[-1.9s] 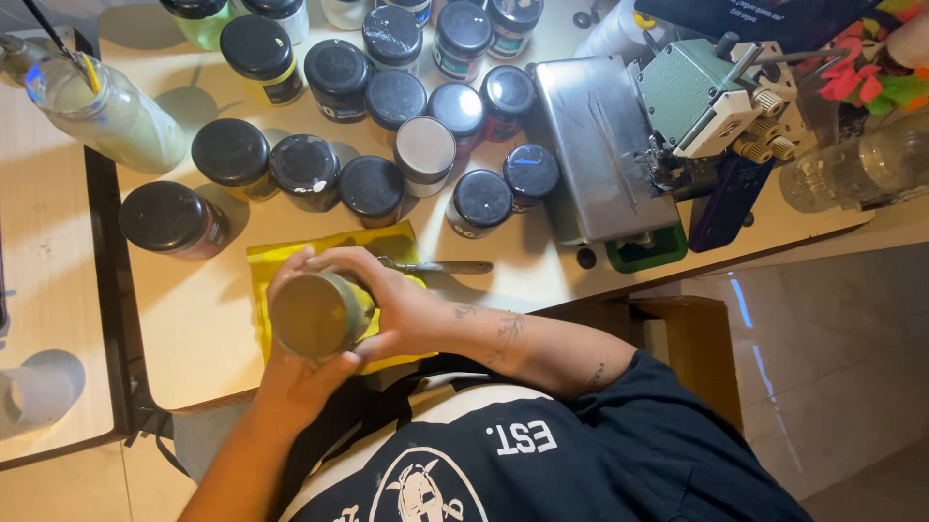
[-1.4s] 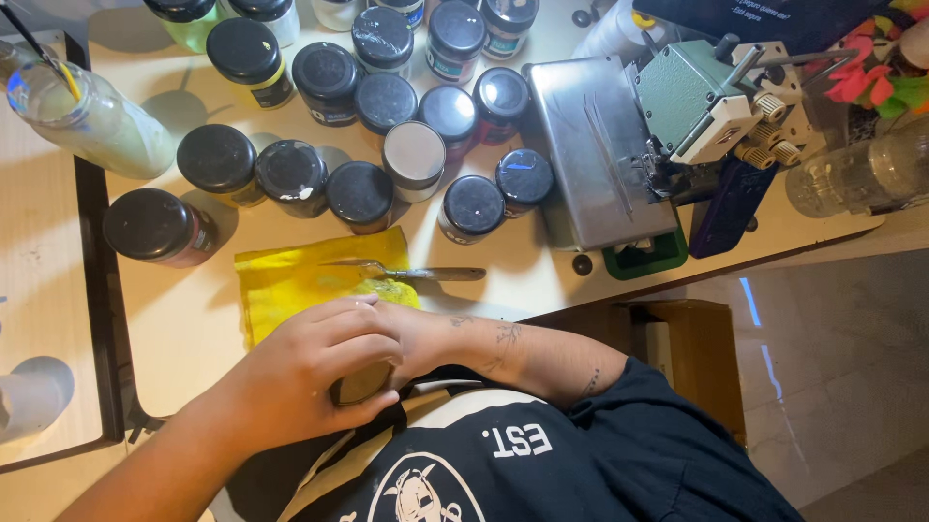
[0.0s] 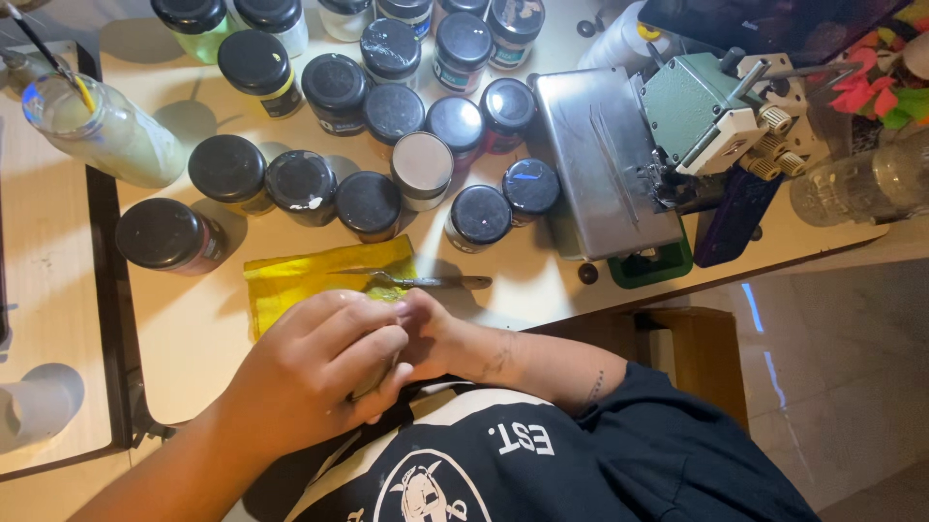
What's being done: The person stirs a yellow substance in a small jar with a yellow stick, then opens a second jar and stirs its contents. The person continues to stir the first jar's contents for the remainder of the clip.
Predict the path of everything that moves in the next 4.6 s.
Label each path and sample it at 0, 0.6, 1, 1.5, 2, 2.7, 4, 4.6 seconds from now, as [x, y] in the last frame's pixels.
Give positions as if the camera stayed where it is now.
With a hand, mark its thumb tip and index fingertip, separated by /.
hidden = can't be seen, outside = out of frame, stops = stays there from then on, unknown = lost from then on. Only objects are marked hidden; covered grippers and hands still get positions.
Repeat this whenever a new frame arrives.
small glass jar of yellow paint: hidden hidden hidden hidden hidden hidden [366, 346] [380, 296]
gold jar lid with white lining: [373, 377] hidden hidden hidden [357, 371] [363, 379] [350, 356] [359, 298]
left hand: [407, 365]/[403, 341] [419, 407]/[425, 394] [440, 377]/[440, 371] [430, 368]/[428, 360] [394, 366]/[396, 352] [397, 370]/[397, 348] [323, 384]/[380, 339] [401, 327]/[324, 287]
right hand: [404, 309]/[372, 330] [367, 298]/[392, 343] [385, 311]/[402, 332] [379, 316]/[390, 326] [366, 391]/[339, 339] [363, 414]/[342, 368] [370, 389]/[345, 340] [362, 330]/[358, 267]

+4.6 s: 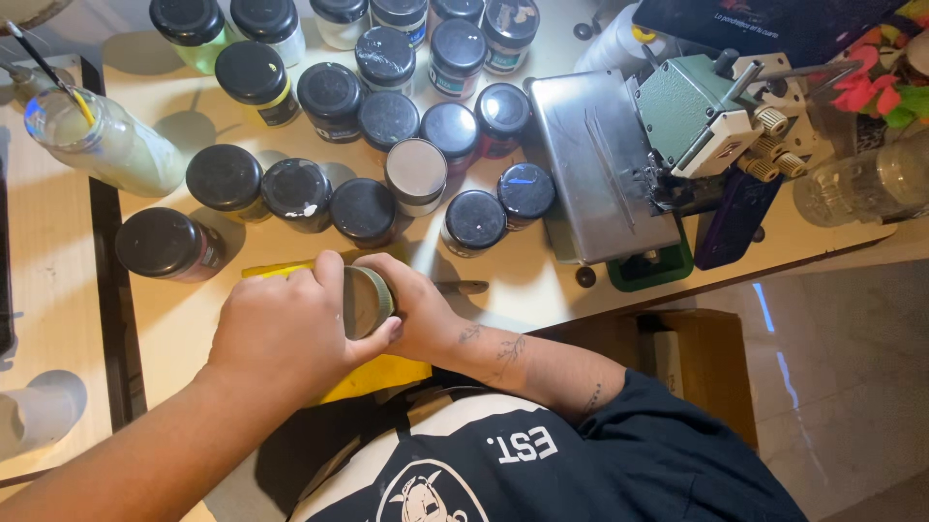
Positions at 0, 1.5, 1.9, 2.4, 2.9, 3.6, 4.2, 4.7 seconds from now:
small glass jar of yellow paint: [377, 299] [346, 342] [319, 340] [309, 334] [293, 338] [293, 338] [293, 338] [317, 337]
gold jar lid with white lining: [356, 302] [254, 342] [231, 337] [206, 337] stops
yellow stirring stick: [83, 107] [83, 107] [83, 107] [83, 107] [83, 107] [23, 126] [176, 90] [310, 318]
left hand: [398, 330]/[322, 291] [290, 372]/[234, 310] [261, 362]/[197, 313] [236, 357]/[173, 314] [125, 191]/outside [165, 166]/[61, 129] [134, 325]/[121, 288] [353, 361]/[303, 303]
right hand: [360, 333]/[356, 270] [343, 383]/[340, 305] [330, 369]/[316, 307] [338, 377]/[321, 294] [113, 137]/[121, 78] [52, 107]/[34, 114] [263, 13]/[261, 33] [327, 304]/[331, 309]

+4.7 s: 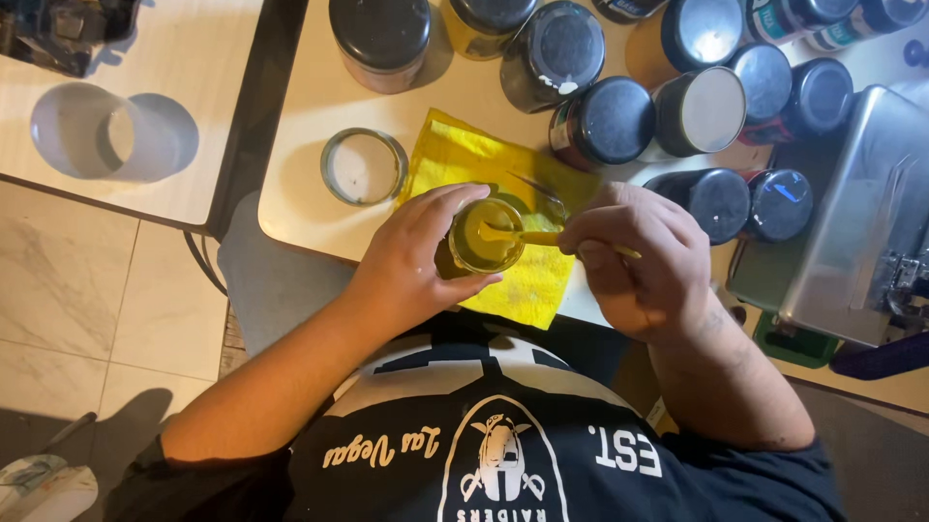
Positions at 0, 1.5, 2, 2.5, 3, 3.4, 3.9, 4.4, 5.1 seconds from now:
yellow stirring stick: [552, 238] [574, 294] [542, 298] [574, 296] [556, 205] [544, 279] [559, 298] [593, 245] [524, 181]
right hand: [588, 235]/[571, 237] [591, 310]/[568, 304] [523, 288]/[509, 279] [544, 288]/[525, 289] [521, 213]/[516, 218] [516, 273]/[512, 268] [531, 293]/[514, 287] [565, 242]/[546, 244] [503, 214]/[512, 216]

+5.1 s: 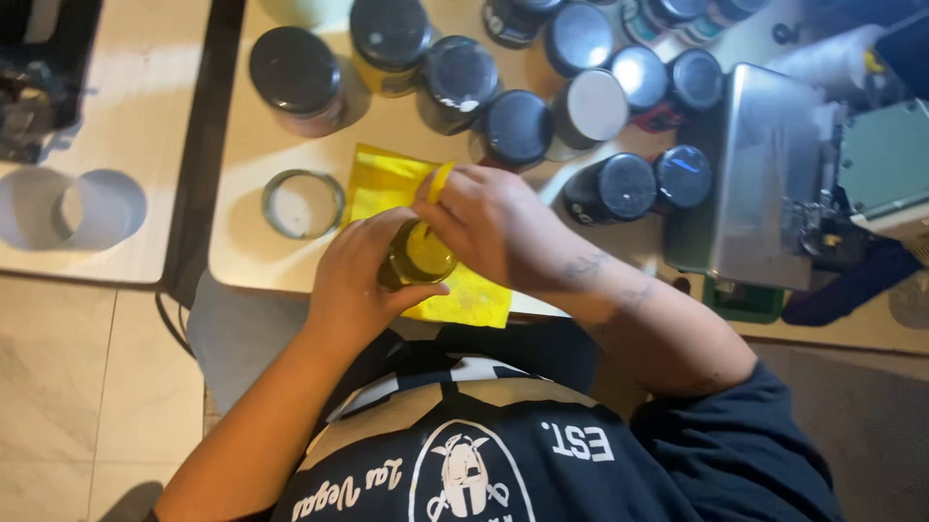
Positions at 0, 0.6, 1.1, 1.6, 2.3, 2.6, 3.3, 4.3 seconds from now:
small glass jar of yellow paint: [421, 252] [402, 250] [393, 257] [429, 243] [436, 247] stops
yellow stirring stick: [436, 191] [424, 250] [415, 219] [455, 231] [509, 247] [520, 244] [505, 205] [495, 226]
left hand: [446, 285]/[413, 217] [436, 285]/[407, 216] [425, 294]/[384, 241] [453, 277]/[425, 207] [463, 276]/[428, 213] [466, 277]/[426, 209] [467, 279]/[435, 215] [469, 279]/[434, 212]
right hand: [418, 221]/[431, 224] [436, 265]/[431, 261] [420, 249]/[428, 247] [484, 262]/[467, 252] [492, 257]/[478, 244] [502, 249]/[484, 244] [479, 219]/[490, 240] [471, 235]/[468, 238]

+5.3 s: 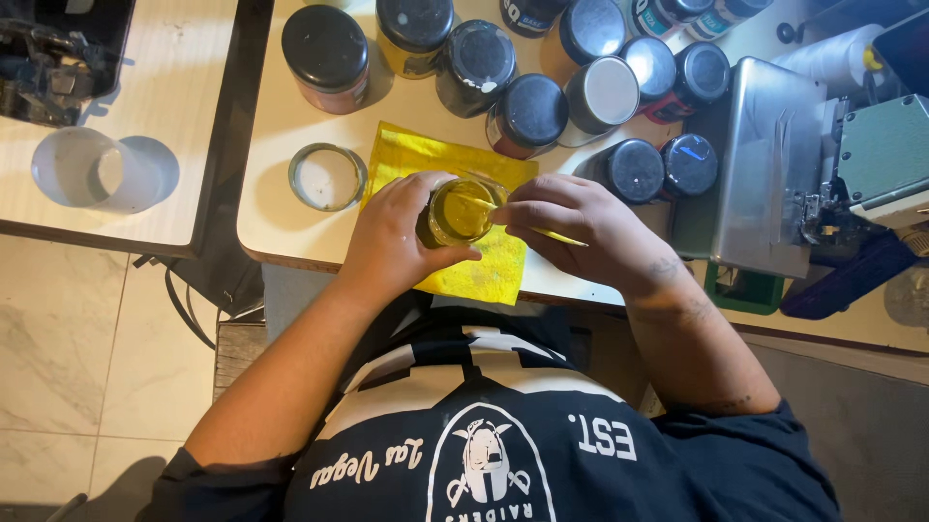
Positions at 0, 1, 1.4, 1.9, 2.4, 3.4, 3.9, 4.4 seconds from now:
small glass jar of yellow paint: [459, 213] [465, 227] [469, 237] [471, 231] [469, 229] [464, 228] stops
yellow stirring stick: [525, 223] [528, 210] [543, 262] [525, 271] [529, 270] [540, 248] [516, 210] [528, 212]
left hand: [478, 255]/[451, 180] [484, 265]/[465, 191] [483, 262]/[474, 198] [479, 256]/[466, 194] [481, 257]/[458, 194] [483, 257]/[453, 195] [477, 253]/[448, 195] [477, 252]/[446, 193]
right hand: [517, 227]/[501, 227] [504, 213]/[494, 216] [517, 254]/[508, 253] [518, 271]/[503, 268] [510, 274]/[500, 264] [519, 239]/[506, 242] [490, 211]/[479, 218] [504, 209]/[491, 218]

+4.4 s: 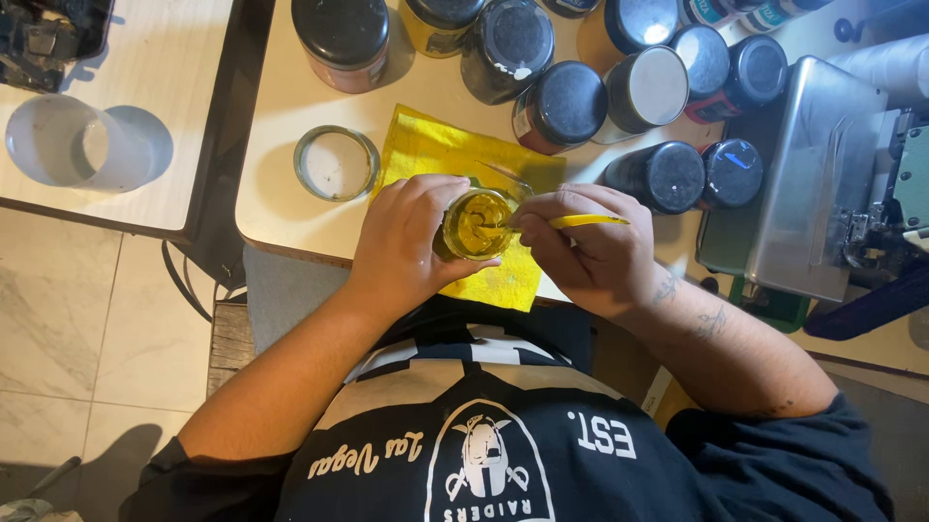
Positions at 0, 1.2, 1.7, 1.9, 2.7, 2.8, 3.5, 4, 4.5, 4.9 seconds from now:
yellow stirring stick: [559, 222] [542, 224] [547, 254] [584, 216] [533, 256] [561, 234] [590, 193] [572, 208] [506, 192] [524, 245]
right hand: [532, 217]/[516, 225] [514, 217]/[507, 219] [514, 250]/[513, 250] [557, 214]/[541, 221] [509, 252]/[500, 253] [525, 234]/[515, 235] [551, 193]/[536, 202] [534, 204]/[521, 204] [480, 202]/[485, 209] [501, 255]/[493, 251]

